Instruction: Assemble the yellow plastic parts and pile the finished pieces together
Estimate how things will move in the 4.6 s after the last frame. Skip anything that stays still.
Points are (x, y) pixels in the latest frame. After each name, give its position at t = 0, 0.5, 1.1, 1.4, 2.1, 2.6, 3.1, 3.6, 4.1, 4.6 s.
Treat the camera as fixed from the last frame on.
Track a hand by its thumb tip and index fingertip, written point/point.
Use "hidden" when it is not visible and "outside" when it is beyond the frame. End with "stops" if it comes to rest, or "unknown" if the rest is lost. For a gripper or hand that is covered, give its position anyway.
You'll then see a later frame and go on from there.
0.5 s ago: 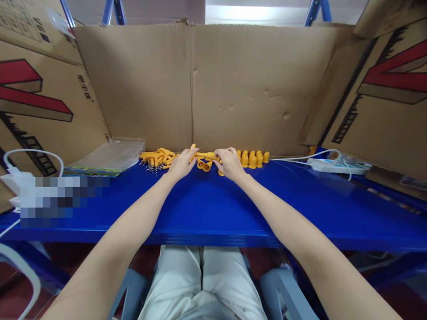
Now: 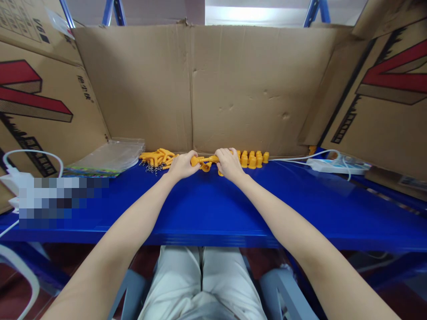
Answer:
yellow bell-shaped plastic sleeve: (216, 159) (214, 161) (214, 162) (218, 159) (218, 160) (243, 146) (266, 155) (268, 162) stops
yellow T-handle corkscrew: (197, 161) (196, 162) (197, 161) (186, 155) (156, 153) (154, 152) (159, 151) (160, 152) (161, 152) (164, 153)
left hand: (197, 163)/(197, 157) (198, 165)/(197, 158) (194, 162)/(195, 159) (181, 157)/(184, 153) (165, 162)/(160, 151) (167, 162)/(159, 151) (167, 163)/(161, 151) (167, 164)/(162, 152) (171, 166)/(167, 154) (167, 165)/(168, 158)
right hand: (219, 160)/(213, 158) (213, 163)/(212, 159) (213, 164)/(212, 160) (217, 161)/(217, 159) (216, 162)/(216, 159) (240, 146)/(242, 143) (263, 155)/(266, 155) (265, 163)/(267, 161) (270, 162)/(270, 159) (223, 158)/(227, 161)

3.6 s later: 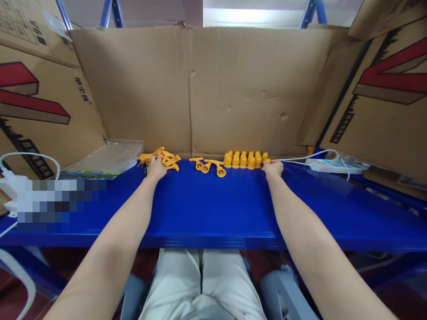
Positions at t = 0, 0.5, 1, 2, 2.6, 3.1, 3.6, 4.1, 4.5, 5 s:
yellow bell-shaped plastic sleeve: (221, 172) (221, 172) (221, 171) (215, 155) (213, 159) (214, 159) (214, 161) (230, 149) (236, 168) (229, 166)
yellow T-handle corkscrew: (216, 163) (216, 163) (216, 162) (199, 150) (195, 160) (199, 166) (197, 162) (198, 168) (172, 157) (160, 152)
left hand: (165, 166)/(161, 154) (170, 168)/(165, 156) (166, 166)/(167, 159) (194, 162)/(197, 147) (196, 163)/(197, 156) (202, 168)/(200, 167) (199, 166)/(198, 160) (198, 173)/(197, 173) (175, 157)/(176, 153) (175, 165)/(165, 151)
right hand: (264, 163)/(265, 162) (269, 162)/(269, 159) (222, 159)/(225, 162) (218, 158)/(212, 150) (212, 160)/(210, 157) (216, 158)/(211, 159) (215, 162)/(213, 160) (232, 150)/(230, 148) (234, 163)/(238, 163) (232, 166)/(234, 160)

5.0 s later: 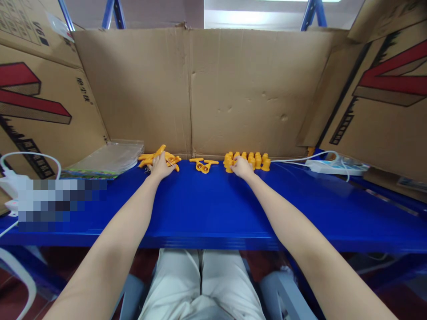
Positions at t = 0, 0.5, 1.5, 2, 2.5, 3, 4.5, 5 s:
yellow bell-shaped plastic sleeve: (206, 170) (206, 170) (217, 169) (221, 168) (214, 157) (213, 162) (225, 153) (238, 169)
yellow T-handle corkscrew: (211, 163) (211, 163) (210, 166) (212, 164) (198, 152) (194, 162) (197, 168) (167, 148)
left hand: (176, 165)/(165, 151) (175, 169)/(168, 154) (169, 165)/(164, 153) (172, 166)/(164, 153) (195, 162)/(196, 146) (196, 164)/(197, 158) (201, 172)/(200, 174) (173, 153)/(171, 149)
right hand: (232, 166)/(234, 160) (228, 166)/(233, 158) (213, 168)/(215, 169) (220, 169)/(220, 168) (216, 160)/(213, 150) (213, 163)/(210, 160) (228, 153)/(224, 151) (235, 166)/(239, 163)

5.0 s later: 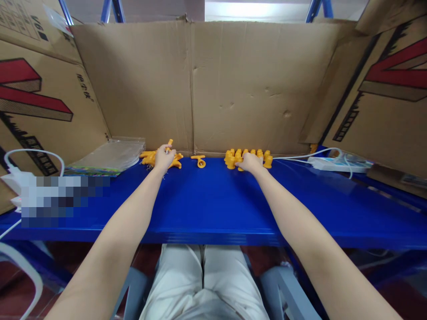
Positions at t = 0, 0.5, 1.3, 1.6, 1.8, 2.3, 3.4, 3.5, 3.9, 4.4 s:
yellow T-handle corkscrew: (169, 146) (163, 150) (163, 151) (159, 150) (160, 150) hidden hidden hidden hidden hidden
yellow bell-shaped plastic sleeve: (202, 164) (202, 164) (202, 164) (203, 164) (209, 164) (219, 157) (214, 160) (215, 161) (214, 161) (227, 149)
yellow T-handle corkscrew: (198, 157) (198, 157) (198, 157) (198, 160) (201, 162) (206, 154) (197, 160) (197, 160) (197, 161) (190, 159)
left hand: (175, 151)/(173, 146) (172, 157)/(169, 151) (171, 159)/(167, 150) (169, 159)/(161, 149) (169, 159)/(161, 149) (182, 155)/(179, 143) (198, 164)/(198, 155) (198, 164)/(198, 155) (198, 165)/(198, 157) (189, 161)/(189, 158)
right hand: (236, 163)/(241, 160) (238, 163)/(244, 154) (202, 171)/(198, 162) (199, 163)/(201, 161) (208, 167)/(209, 160) (221, 159)/(219, 157) (214, 162)/(213, 159) (214, 162)/(214, 160) (213, 163)/(213, 160) (226, 151)/(226, 148)

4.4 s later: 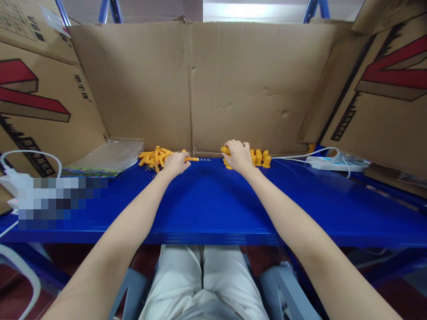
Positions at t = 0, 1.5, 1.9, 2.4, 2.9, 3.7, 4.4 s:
yellow bell-shaped plastic sleeve: (225, 149) (246, 163) (249, 150) (216, 163) (216, 167) (214, 165) (212, 164)
yellow T-handle corkscrew: (189, 159) (151, 152) (160, 149) (184, 157) (188, 163) (193, 166) (191, 163)
left hand: (187, 162)/(188, 159) (162, 157)/(159, 151) (166, 148)/(165, 143) (184, 160)/(187, 158) (187, 164)/(187, 164) (194, 169)/(195, 163) (192, 167)/(194, 163)
right hand: (224, 151)/(224, 148) (242, 168)/(248, 160) (246, 151)/(251, 150) (219, 165)/(216, 161) (218, 170)/(217, 166) (215, 169)/(213, 165) (214, 160)/(217, 167)

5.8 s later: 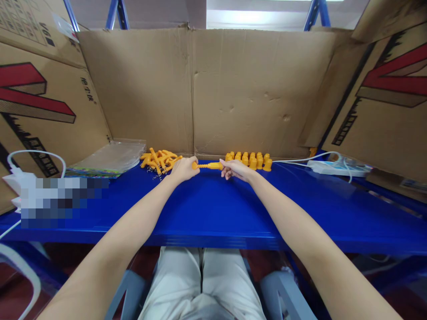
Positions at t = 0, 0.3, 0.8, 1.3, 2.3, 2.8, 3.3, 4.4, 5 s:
yellow bell-shaped plastic sleeve: (232, 164) (232, 164) (232, 164) (232, 164) (232, 164) (232, 164) hidden (230, 168) (221, 173)
yellow bell-shaped plastic sleeve: (216, 165) (215, 165) (215, 165) (215, 165) (217, 160) (221, 166) (224, 163) stops
yellow T-handle corkscrew: (195, 165) (196, 166) (195, 165) (196, 165) (199, 163) (215, 162) (220, 160) stops
left hand: (197, 169)/(196, 165) (201, 169)/(197, 164) (201, 169)/(196, 164) (202, 169)/(197, 164) (201, 170)/(198, 156) (196, 170)/(196, 162) (196, 171)/(196, 165) (176, 170)/(176, 161) (173, 158)/(172, 149)
right hand: (218, 160)/(219, 169) (218, 157)/(219, 168) (218, 165)/(218, 165) (217, 160)/(220, 169) (218, 161)/(219, 156) (218, 172)/(213, 169) (224, 168)/(218, 167) (234, 165)/(229, 159) (216, 170)/(220, 167)

